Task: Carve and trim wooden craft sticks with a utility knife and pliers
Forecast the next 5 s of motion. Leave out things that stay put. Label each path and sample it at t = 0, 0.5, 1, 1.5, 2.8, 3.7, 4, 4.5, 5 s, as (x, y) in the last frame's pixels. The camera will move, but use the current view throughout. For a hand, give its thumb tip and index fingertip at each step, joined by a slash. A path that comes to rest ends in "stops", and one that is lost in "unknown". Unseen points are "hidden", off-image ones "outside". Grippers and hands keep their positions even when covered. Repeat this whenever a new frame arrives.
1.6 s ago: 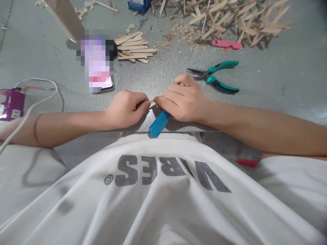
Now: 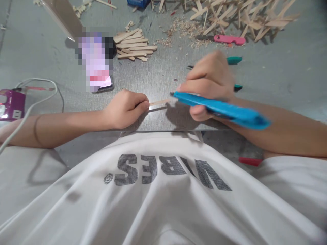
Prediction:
blue utility knife: (217, 108) (186, 134) (185, 132) (188, 132) (184, 131) (179, 127) stops
wooden craft stick: (156, 103) (155, 110) (155, 110) (155, 110) (155, 109) (154, 107) (154, 107) (156, 103) (155, 103)
right hand: (174, 112)/(165, 105) (165, 131)/(160, 125) (163, 128)/(158, 122) (163, 130)/(156, 120) (164, 123)/(161, 123) (163, 124)/(164, 120) (163, 125)/(165, 120) (165, 121)/(161, 119) (164, 117)/(157, 118)

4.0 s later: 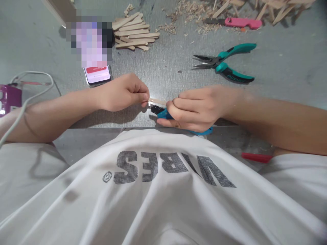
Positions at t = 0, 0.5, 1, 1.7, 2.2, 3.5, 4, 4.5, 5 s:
blue utility knife: (183, 123) (186, 123) (184, 122) (184, 122) (195, 129) (181, 105) (192, 126) (187, 127) (187, 128)
wooden craft stick: (156, 101) (158, 97) (157, 98) (158, 96) (160, 93) (164, 85) (157, 97) (157, 101) (157, 100)
left hand: (145, 99)/(139, 109) (148, 96)/(142, 108) (146, 97)/(145, 108) (145, 97)/(146, 107) (147, 96)/(147, 106) (154, 97)/(153, 102) (148, 99)/(141, 107) (147, 101)/(139, 110) (146, 102)/(139, 111)
right hand: (165, 121)/(168, 116) (167, 117)/(163, 114) (166, 113)/(159, 113) (166, 112)/(158, 111) (169, 119)/(169, 113) (168, 96)/(175, 90) (173, 133)/(166, 111) (164, 125)/(157, 115) (166, 123)/(157, 116)

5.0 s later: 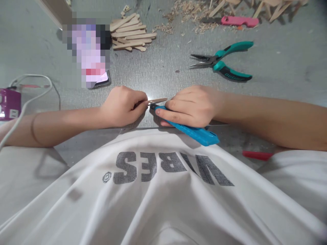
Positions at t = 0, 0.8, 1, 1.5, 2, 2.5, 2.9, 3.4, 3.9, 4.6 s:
blue utility knife: (186, 127) (185, 124) (183, 125) (191, 127) (190, 125) (191, 124) (192, 120) (185, 125) (197, 117) (197, 113)
left hand: (144, 103)/(138, 112) (143, 100)/(139, 110) (143, 100)/(140, 110) (143, 99)/(143, 108) (144, 99)/(142, 108) (144, 99)/(142, 108) (144, 100)/(142, 109) (143, 101)/(141, 110) (145, 95)/(147, 103) (145, 98)/(146, 104)
right hand: (164, 123)/(156, 117) (166, 119)/(156, 112) (166, 120)/(157, 114) (168, 126)/(156, 113) (168, 124)/(156, 110) (167, 124)/(157, 111) (163, 118)/(153, 105) (162, 120)/(154, 109) (170, 115)/(158, 103) (169, 117)/(155, 103)

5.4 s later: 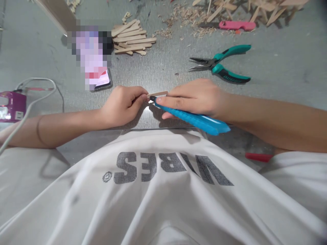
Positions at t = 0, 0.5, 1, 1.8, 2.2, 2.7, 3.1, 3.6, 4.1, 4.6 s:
blue utility knife: (189, 118) (190, 118) (199, 104) (193, 115) (181, 124) (182, 124) (184, 123) (181, 125) (186, 121) (182, 123)
wooden craft stick: (156, 95) (157, 94) (154, 95) (156, 92) (156, 90) (157, 87) (157, 86) (157, 82) (154, 85) (156, 86)
left hand: (145, 96)/(146, 104) (145, 97)/(148, 101) (146, 95)/(148, 102) (144, 94)/(149, 102) (145, 92)/(148, 100) (151, 88)/(151, 101) (156, 91)/(151, 102) (160, 92)/(149, 101) (157, 93)/(149, 100) (157, 95)/(150, 102)
right hand: (163, 114)/(155, 106) (158, 106)/(169, 113) (168, 113)/(154, 96) (164, 113)/(154, 103) (162, 116)/(153, 109) (165, 116)/(154, 109) (165, 119)/(155, 107) (162, 122)/(153, 111) (166, 116)/(157, 104) (163, 119)/(158, 107)

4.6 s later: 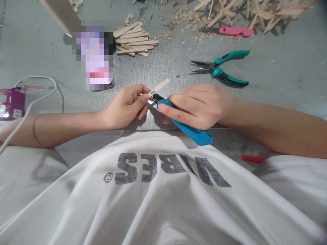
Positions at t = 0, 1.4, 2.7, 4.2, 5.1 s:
blue utility knife: (183, 125) (167, 113) (160, 111) (182, 112) (179, 113)
wooden craft stick: (158, 88) (158, 90) (157, 90) (153, 85) (152, 84)
left hand: (158, 96)/(151, 104) (154, 98)/(151, 103) (154, 103)/(153, 102) (145, 89)/(142, 98) (145, 88)/(141, 97)
right hand: (164, 120)/(159, 108) (162, 97)/(155, 94) (161, 94)/(160, 93) (164, 109)/(157, 101) (164, 107)/(157, 102)

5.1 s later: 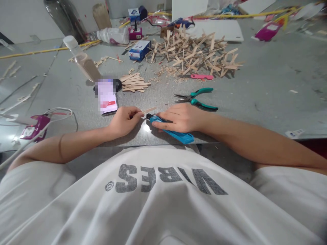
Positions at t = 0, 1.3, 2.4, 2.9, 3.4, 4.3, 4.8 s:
left hand: (143, 113)/(141, 120) (144, 116)/(141, 124) (142, 118)/(140, 124) (143, 118)/(138, 126) (143, 117)/(139, 125) (143, 117)/(139, 125) (142, 115)/(139, 123)

